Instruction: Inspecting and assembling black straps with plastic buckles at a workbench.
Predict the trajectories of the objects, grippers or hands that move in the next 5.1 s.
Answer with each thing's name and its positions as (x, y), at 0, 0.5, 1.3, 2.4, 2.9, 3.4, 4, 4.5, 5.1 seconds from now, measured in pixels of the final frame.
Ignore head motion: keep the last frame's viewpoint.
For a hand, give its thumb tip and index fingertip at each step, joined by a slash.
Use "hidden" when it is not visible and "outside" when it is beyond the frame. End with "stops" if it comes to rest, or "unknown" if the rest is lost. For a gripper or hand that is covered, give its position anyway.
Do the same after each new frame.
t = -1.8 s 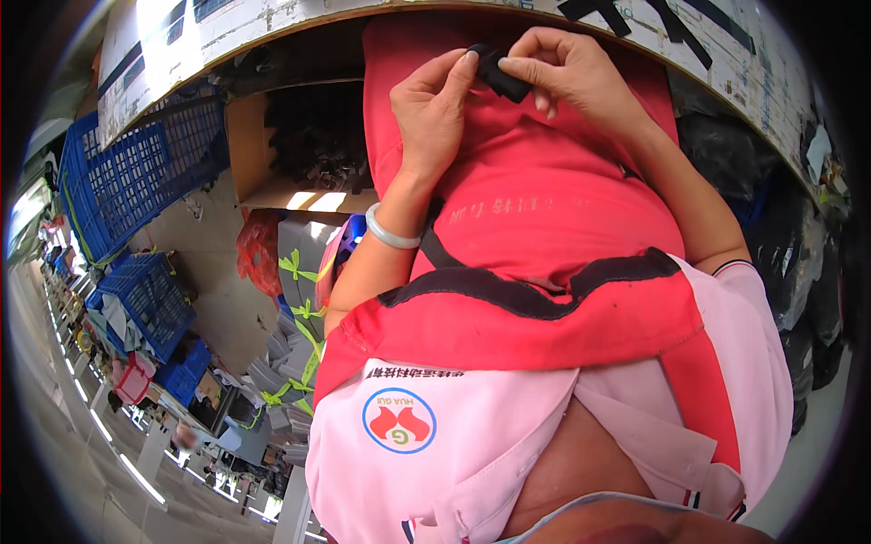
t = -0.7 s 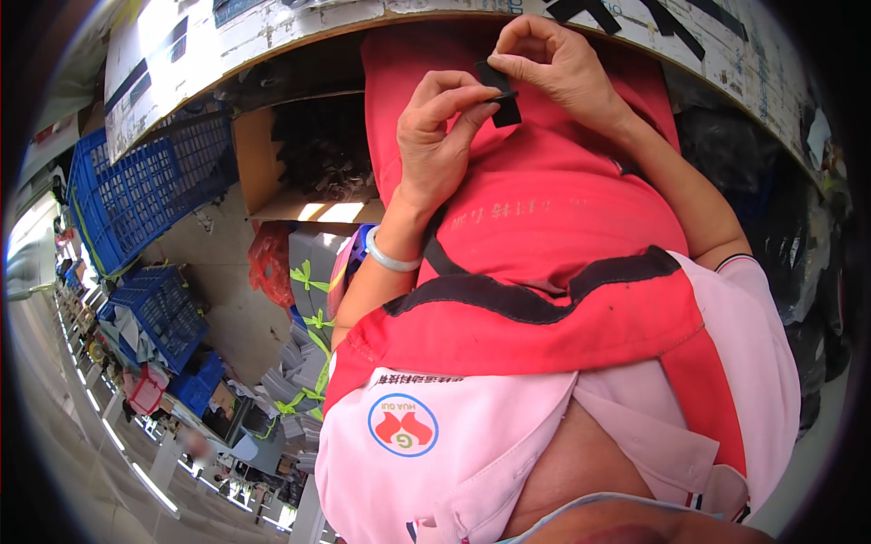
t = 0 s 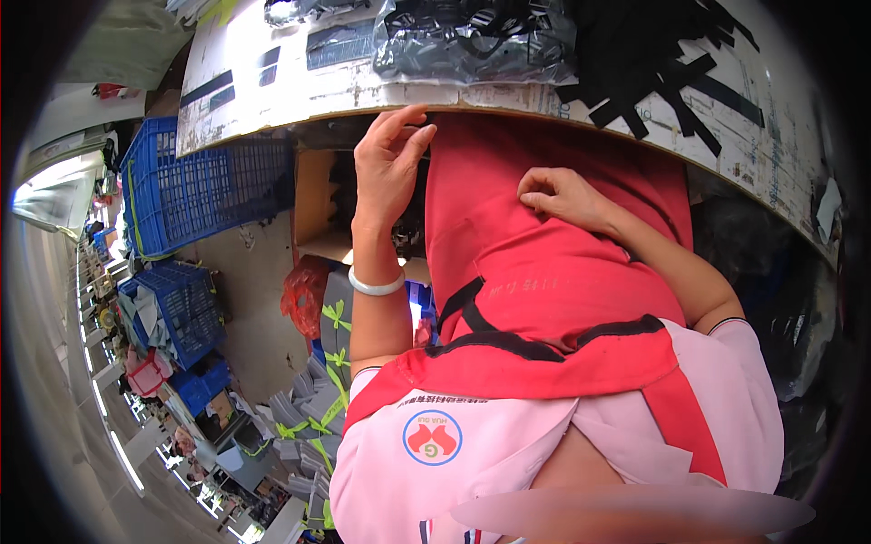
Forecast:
handful of black plastic buckles: hidden (479, 1) outside (509, 183) (520, 184) (526, 199) (527, 188) (524, 190) (528, 196)
black webbing strap: hidden hidden hidden hidden hidden hidden (614, 156) (592, 193) (586, 202)
black plastic buckle: hidden hidden hidden (549, 149) (548, 159) (547, 164) (530, 145) (534, 142) (541, 147)
left hand: (428, 129)/(424, 114) (503, 28)/(498, 1) outside (508, 144)/(524, 148) (515, 140)/(542, 156) (539, 170)/(547, 180) (526, 151)/(542, 155) (527, 152)/(540, 159) (539, 163)/(546, 162)
right hand: (527, 198)/(526, 201) (530, 191)/(528, 191) (530, 192)/(528, 192) (560, 148)/(546, 150) (560, 163)/(550, 153) (581, 131)/(574, 117) (594, 117)/(589, 111) (570, 155)/(561, 159) (560, 164)/(554, 170)

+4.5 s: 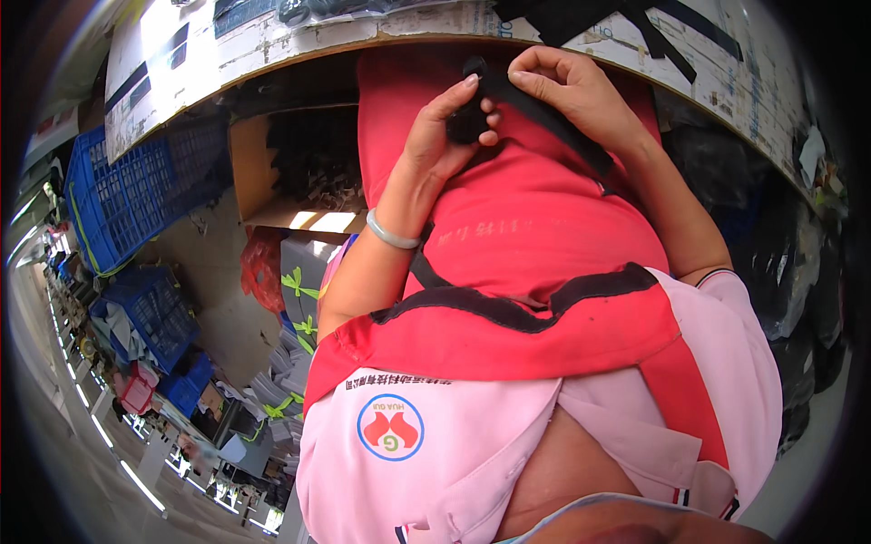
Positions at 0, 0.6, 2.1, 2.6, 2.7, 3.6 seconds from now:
handful of black plastic buckles: (467, 122) (472, 129) (449, 98) (461, 108) (452, 105) (469, 117)
black webbing strap: (547, 118) (542, 129) (541, 103) (544, 119) (540, 116) (504, 94)
left hand: (466, 79)/(483, 86) (481, 90)/(490, 89) (482, 84)/(479, 84) (491, 102)/(484, 94) (485, 94)/(476, 85) (479, 75)/(483, 70)
right hand: (517, 78)/(507, 83) (506, 88)/(500, 97) (512, 66)/(504, 63) (503, 73)/(500, 76) (506, 74)/(501, 70) (511, 80)/(508, 82)

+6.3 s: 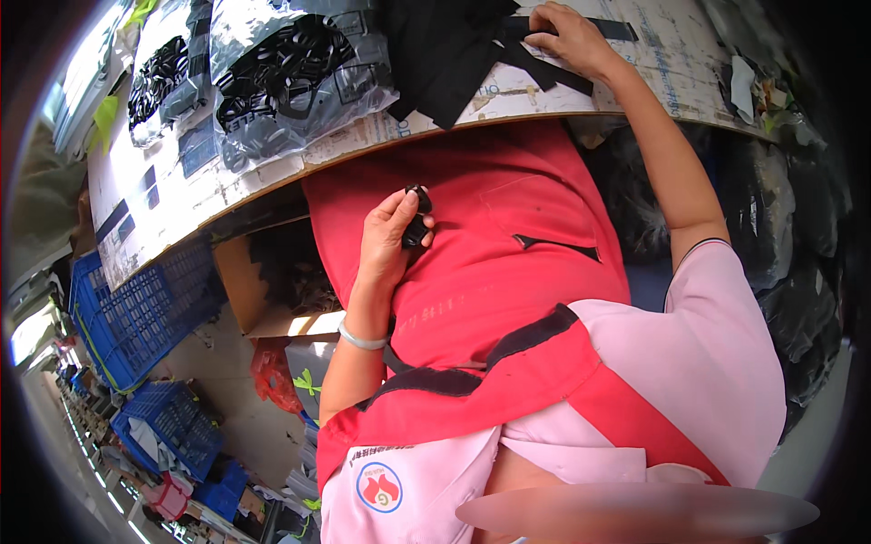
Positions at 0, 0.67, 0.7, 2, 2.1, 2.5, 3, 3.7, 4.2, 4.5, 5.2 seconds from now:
handful of black plastic buckles: (414, 231) (410, 217) (408, 218) (396, 206) (398, 205) (407, 221) (410, 208) (387, 204) (400, 220) (404, 222) hidden
black webbing strap: (517, 27) (480, 207) (478, 208) (476, 193) (475, 188) (472, 199) (435, 186) (428, 198) (443, 211) (444, 213) (438, 202)
black plastic buckle: (418, 199) (412, 170) (411, 173) (419, 164) (419, 165) (421, 166) (410, 166) (417, 175) (438, 196) (440, 199) (455, 223)
left hand: (412, 193)/(424, 193) (407, 181)/(417, 164) (407, 182)/(417, 164) (422, 185)/(419, 172) (423, 185)/(418, 172) (408, 182)/(418, 171) (411, 173)/(414, 166) (418, 186)/(416, 175) (435, 206)/(436, 196) (435, 209)/(436, 198) (441, 232)/(445, 222)
right hand: (532, 40)/(540, 28) (442, 183)/(446, 191) (439, 184)/(445, 192) (447, 170)/(446, 184) (447, 166)/(444, 180) (433, 166)/(425, 172) (435, 180)/(439, 173) (439, 189)/(450, 193) (446, 187)/(446, 189) (446, 188)/(447, 193) (443, 176)/(439, 177)

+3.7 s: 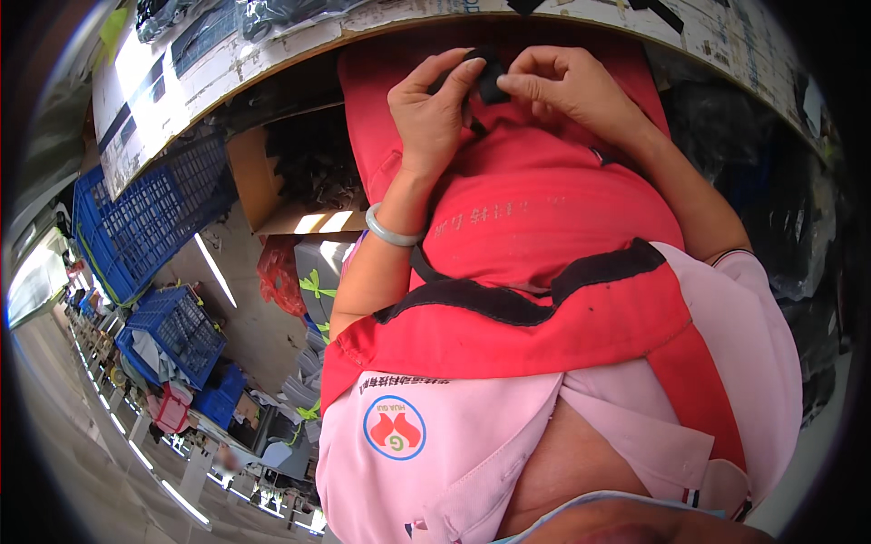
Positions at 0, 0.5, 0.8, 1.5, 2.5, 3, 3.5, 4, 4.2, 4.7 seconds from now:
handful of black plastic buckles: (438, 84) (451, 105) (456, 107) hidden (444, 136) (437, 137) hidden hidden hidden hidden
black webbing strap: (490, 84) (504, 103) (504, 106) (501, 91) (485, 81) (486, 92) (488, 99) (488, 110) (474, 109) hidden
black plastic buckle: (480, 57) (501, 87) (502, 89) (518, 118) (495, 116) (493, 124) (500, 129) hidden hidden hidden
left hand: (480, 70)/(478, 58) (496, 95)/(499, 85) (495, 99)/(499, 87) (500, 125)/(509, 112) (487, 122)/(489, 109) (477, 118)/(480, 111) (489, 111)/(493, 117) (496, 114)/(495, 121) (486, 120)/(488, 128) (309, 168)/(309, 167)
right hand: (507, 75)/(515, 85) (511, 78)/(509, 82) (511, 79)/(509, 86) (511, 64)/(504, 66) (494, 90)/(497, 91) (497, 84)/(493, 66) (488, 84)/(484, 81) (483, 83)/(482, 90) (469, 71)/(470, 84) (442, 45)/(444, 31)

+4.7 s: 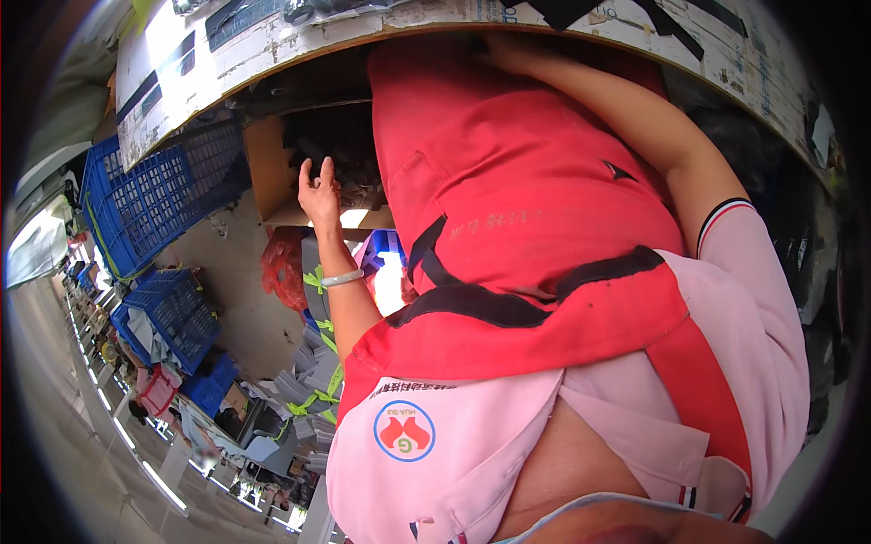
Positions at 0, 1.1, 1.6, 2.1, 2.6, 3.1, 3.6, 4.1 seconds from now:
handful of black plastic buckles: hidden hidden hidden hidden (597, 105) (522, 105) (507, 90) (481, 72)
black webbing strap: hidden hidden hidden hidden hidden hidden outside (563, 85)
black plastic buckle: hidden hidden hidden hidden hidden (549, 81) (533, 53) (515, 42)
left hand: (328, 159)/(328, 159) (367, 72)/(361, 78) (382, 63)/(380, 68) (383, 58)/(378, 64) (544, 89)/(543, 81) (541, 74)/(549, 95) (524, 56)/(532, 71) (519, 58)/(519, 49)
right hand: (469, 54)/(471, 41) (620, 76)/(621, 63) (675, 95)/(673, 97) (692, 100)/(684, 96) (618, 106)/(606, 80) outside outside (549, 49)/(551, 68)

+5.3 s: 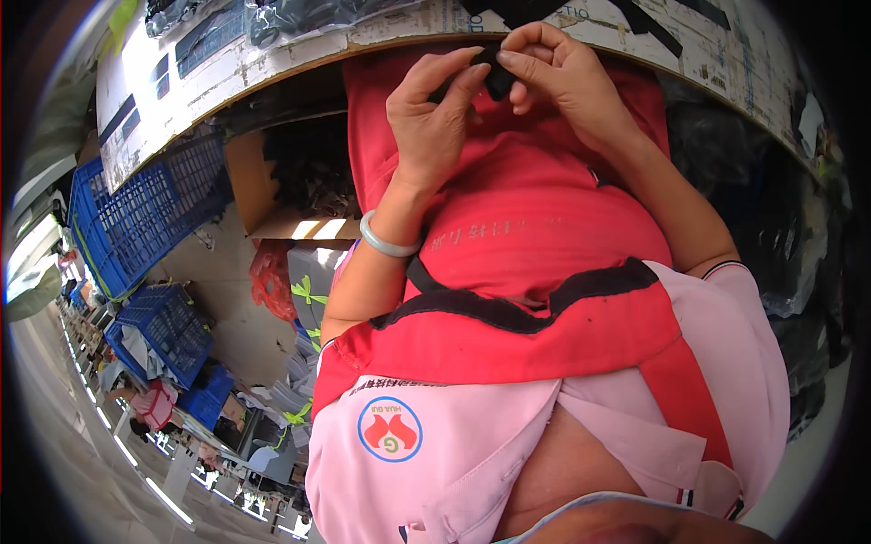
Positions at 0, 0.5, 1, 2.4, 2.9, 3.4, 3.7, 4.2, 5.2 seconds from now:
handful of black plastic buckles: (440, 92) (440, 117) (297, 190) (425, 106) (430, 107) (431, 105) (428, 106) (441, 112) (457, 119)
black plastic buckle: (487, 56) (503, 95) hidden hidden hidden hidden hidden hidden hidden
black webbing strap: hidden hidden hidden (517, 94) (521, 117) (520, 117) (514, 104) (514, 102) (497, 104)
black plastic buckle: hidden hidden hidden (447, 90) (454, 75) (455, 71) (450, 72) (466, 75) (468, 76)
left hand: (482, 73)/(480, 57) (491, 105)/(499, 90) (287, 182)/(288, 170) (455, 91)/(454, 85) (463, 91)/(462, 79) (458, 86)/(453, 74) (453, 85)/(446, 77) (466, 93)/(458, 83) (466, 81)/(469, 76)
right hand: (507, 58)/(504, 61) (508, 59)/(506, 59) (571, 19)/(573, 10) (500, 78)/(502, 84) (497, 89)/(501, 106) (493, 88)/(498, 105) (495, 72)/(488, 81) (491, 68)/(481, 48) (498, 91)/(510, 101)

